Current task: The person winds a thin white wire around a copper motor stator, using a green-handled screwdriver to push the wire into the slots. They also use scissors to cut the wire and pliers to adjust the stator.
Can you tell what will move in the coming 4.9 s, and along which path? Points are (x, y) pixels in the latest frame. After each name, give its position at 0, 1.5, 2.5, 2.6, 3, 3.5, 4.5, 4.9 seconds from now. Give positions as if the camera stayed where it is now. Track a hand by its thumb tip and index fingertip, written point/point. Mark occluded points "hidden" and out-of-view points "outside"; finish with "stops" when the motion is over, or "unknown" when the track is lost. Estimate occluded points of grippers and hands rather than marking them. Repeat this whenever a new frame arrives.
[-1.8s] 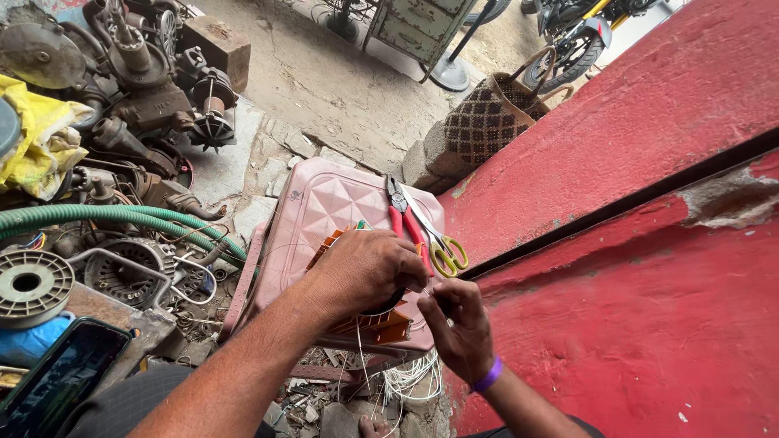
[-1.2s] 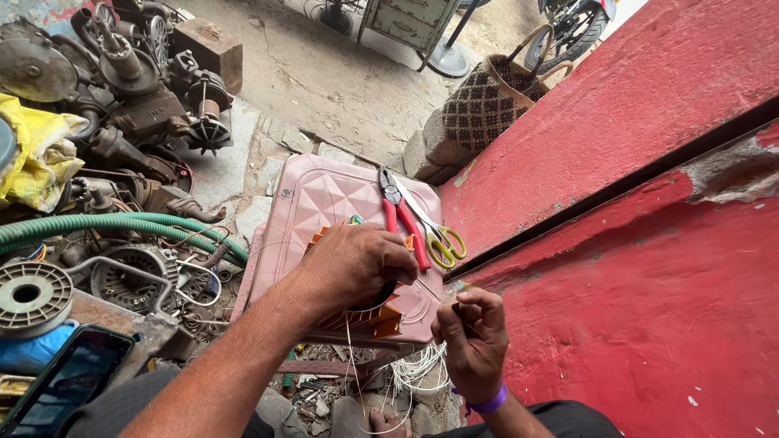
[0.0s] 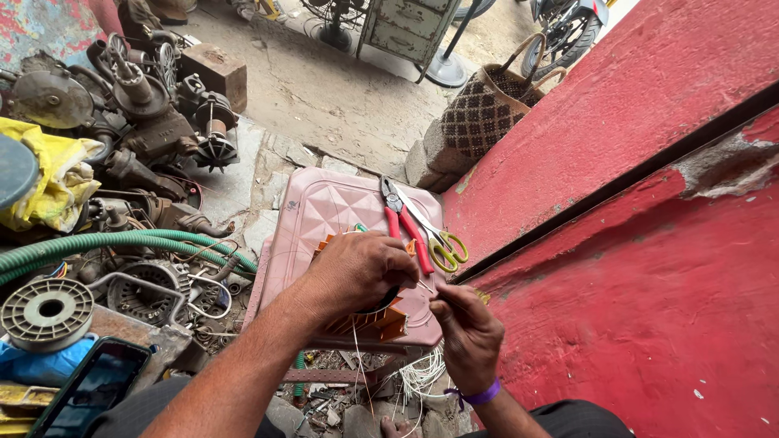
thin copper lead wire: (426, 287) (438, 293) hidden hidden hidden hidden (457, 307) (450, 286)
right hand: (429, 306)/(434, 286) (431, 291)/(432, 281) (417, 316)/(403, 293) (417, 325)/(402, 303) (417, 322)/(404, 300) (423, 338)/(410, 316) (431, 302)/(435, 279) (444, 297)/(440, 277)

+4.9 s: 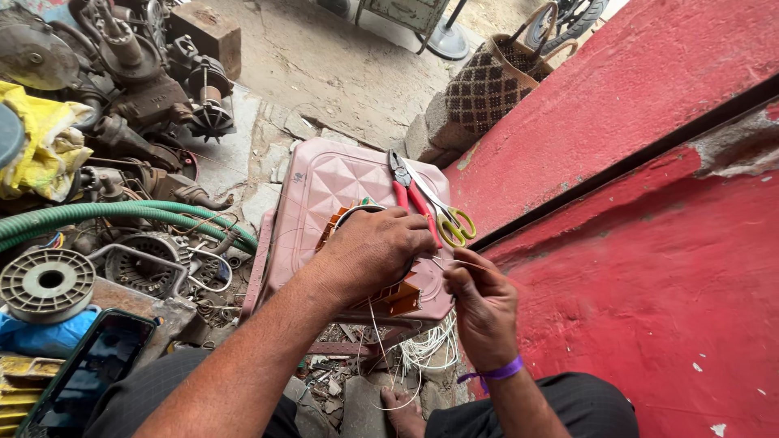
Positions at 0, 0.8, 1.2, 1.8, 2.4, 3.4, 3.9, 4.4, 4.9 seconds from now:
small blue-handled knife: hidden (453, 303) (452, 308) (455, 279) hidden hidden (441, 312) hidden hidden
thin copper lead wire: (465, 263) (445, 260) (456, 269) (459, 303) hidden (440, 289) (440, 270) (463, 295) (464, 283)
left hand: (414, 261)/(426, 249) (421, 259)/(415, 256) stops
right hand: (459, 273)/(454, 253) (469, 267)/(455, 258) (469, 283)/(453, 274) (434, 275)/(445, 259) (468, 294)/(439, 284) (438, 278)/(441, 260) (454, 277)/(446, 262) (445, 277)/(453, 266) (425, 289)/(429, 274)

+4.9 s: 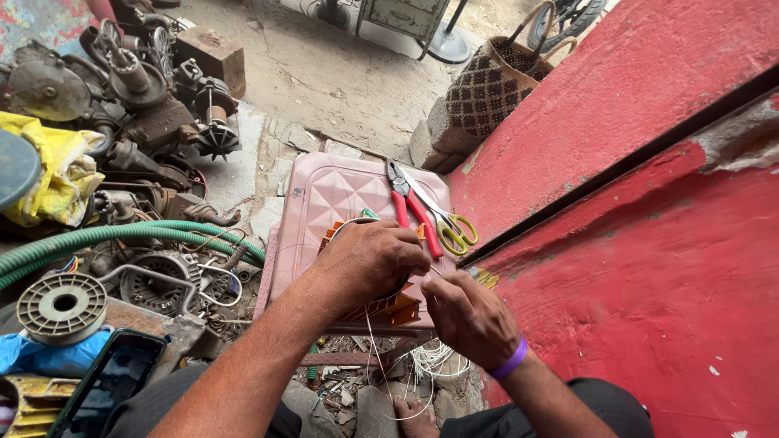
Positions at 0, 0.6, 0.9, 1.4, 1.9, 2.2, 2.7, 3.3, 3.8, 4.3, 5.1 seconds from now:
yellow-green handled scissors: (441, 217) (441, 217) (441, 217) (441, 217) (428, 216) (419, 196) (548, 217) (620, 268) (605, 300) (547, 299) (470, 329)
small blue-handled knife: hidden (434, 299) (426, 295) (413, 289) (401, 284) stops
coil of thin white wire sleeving: (437, 361) (437, 361) (437, 361) (437, 361) (437, 361) (437, 361) (437, 361) (437, 361) (438, 329) (464, 309) (496, 338)
thin copper lead wire: (452, 295) (440, 284) (475, 309) (465, 296) (417, 338) stops
left hand: (416, 272)/(420, 267) (411, 272)/(421, 265) (408, 271)/(420, 264) (410, 270)/(422, 265) (413, 293)/(433, 267) (434, 324)/(460, 305) outside (417, 366)/(414, 366) (408, 297)/(391, 294) (459, 296)/(458, 294) (464, 297)/(464, 297)
right hand: (427, 298)/(429, 283) (438, 309)/(439, 280) (425, 293)/(434, 269) (438, 302)/(440, 281) (440, 250)/(442, 238) (437, 228)/(445, 209) (551, 229)/(566, 225) (588, 249)/(610, 239) (569, 279)/(591, 267) (541, 290)/(526, 297) (486, 324)/(465, 336)

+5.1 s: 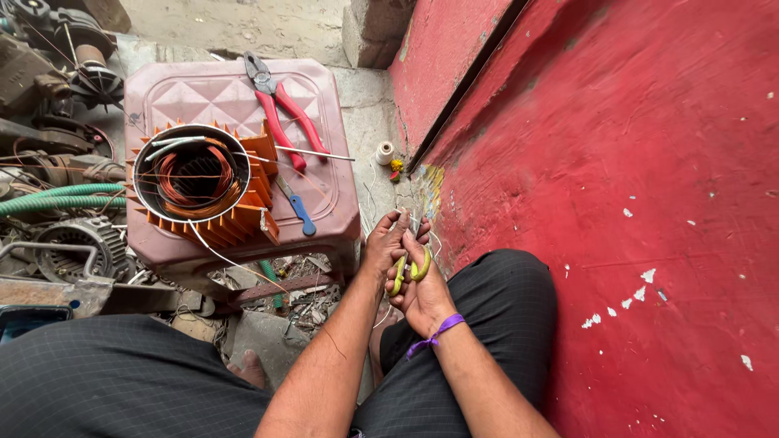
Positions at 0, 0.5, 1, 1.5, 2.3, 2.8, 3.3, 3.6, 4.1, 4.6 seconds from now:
yellow-green handled scissors: (411, 246) (418, 244) (368, 255) (306, 264) stops
coil of thin white wire sleeving: (426, 249) (430, 247) (380, 321) stops
short white sleeve piece: hidden hidden hidden outside outside outside (367, 369) (338, 376) (430, 375) (342, 330)
thin copper lead wire: (250, 273) (250, 273) (250, 273) hidden hidden hidden (236, 299) (250, 308) (276, 327) (309, 349)
left hand: (404, 214)/(408, 214) (403, 217)/(408, 220) (400, 288)/(397, 291) outside outside outside (265, 378)/(270, 347) (289, 432)/(289, 401) outside/(256, 429) (264, 425)/(253, 405)
right hand: (412, 237)/(398, 255) (411, 241)/(408, 255) (371, 284)/(391, 249) (322, 313)/(322, 275) (348, 413)/(337, 403) outside/(327, 436) (388, 356)/(393, 324) (348, 386)/(348, 373) (429, 348)/(425, 345) (349, 334)/(359, 286)

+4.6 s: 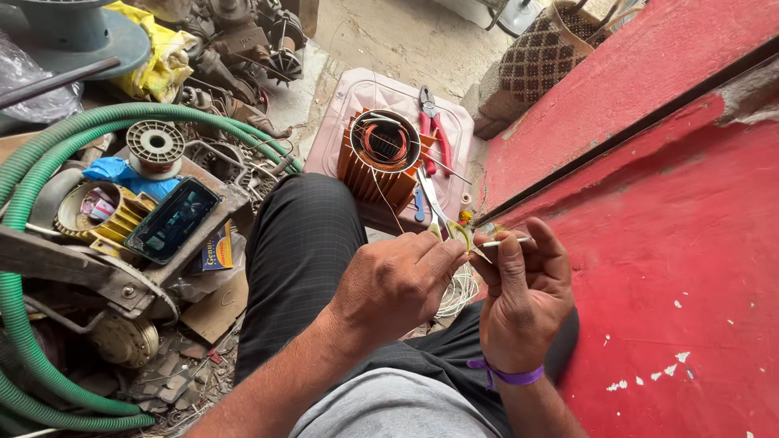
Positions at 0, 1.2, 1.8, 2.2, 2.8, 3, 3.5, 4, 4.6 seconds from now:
short white sleeve piece: (504, 243) hidden (484, 240) (468, 213) (414, 190) (402, 182) (370, 177) (390, 172) (414, 166)
thin copper lead wire: (469, 249) hidden hidden (437, 218) (503, 240) (498, 234) (506, 231) (481, 222) (451, 206)
left hand: (459, 264)/(458, 250) (482, 272)/(489, 232) (443, 240)/(457, 201) (414, 225)/(416, 203) (460, 239)/(468, 209) (464, 234)/(468, 206) (467, 231)/(472, 206) (366, 187)/(372, 157) (395, 191)/(407, 174)
right hand: (512, 245)/(529, 220) (474, 259)/(555, 214) (470, 243)/(572, 216) (465, 217)/(545, 177) (416, 198)/(471, 159) (399, 190)/(407, 171) (374, 190)/(377, 177) (454, 180)/(467, 162) (431, 194)/(423, 192)

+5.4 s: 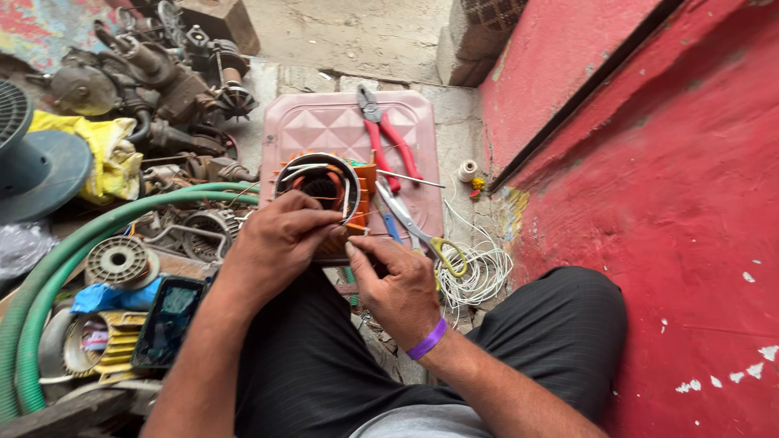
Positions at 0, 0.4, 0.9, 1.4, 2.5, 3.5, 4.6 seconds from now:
thin copper lead wire: (357, 227) (353, 231) (354, 225) (360, 221) hidden (362, 196) (364, 206)
left hand: (330, 231)/(338, 214) (340, 233)/(341, 218) (344, 231)/(346, 220) (354, 207)/(347, 224) (362, 196)/(360, 208) (355, 197)/(358, 211) (354, 205)/(357, 214)
right hand: (351, 248)/(352, 238) (349, 254)/(347, 238) (350, 235)/(355, 225) (371, 215)/(366, 214) (359, 231)/(362, 217) (353, 218)/(363, 214) (360, 229)/(366, 228)

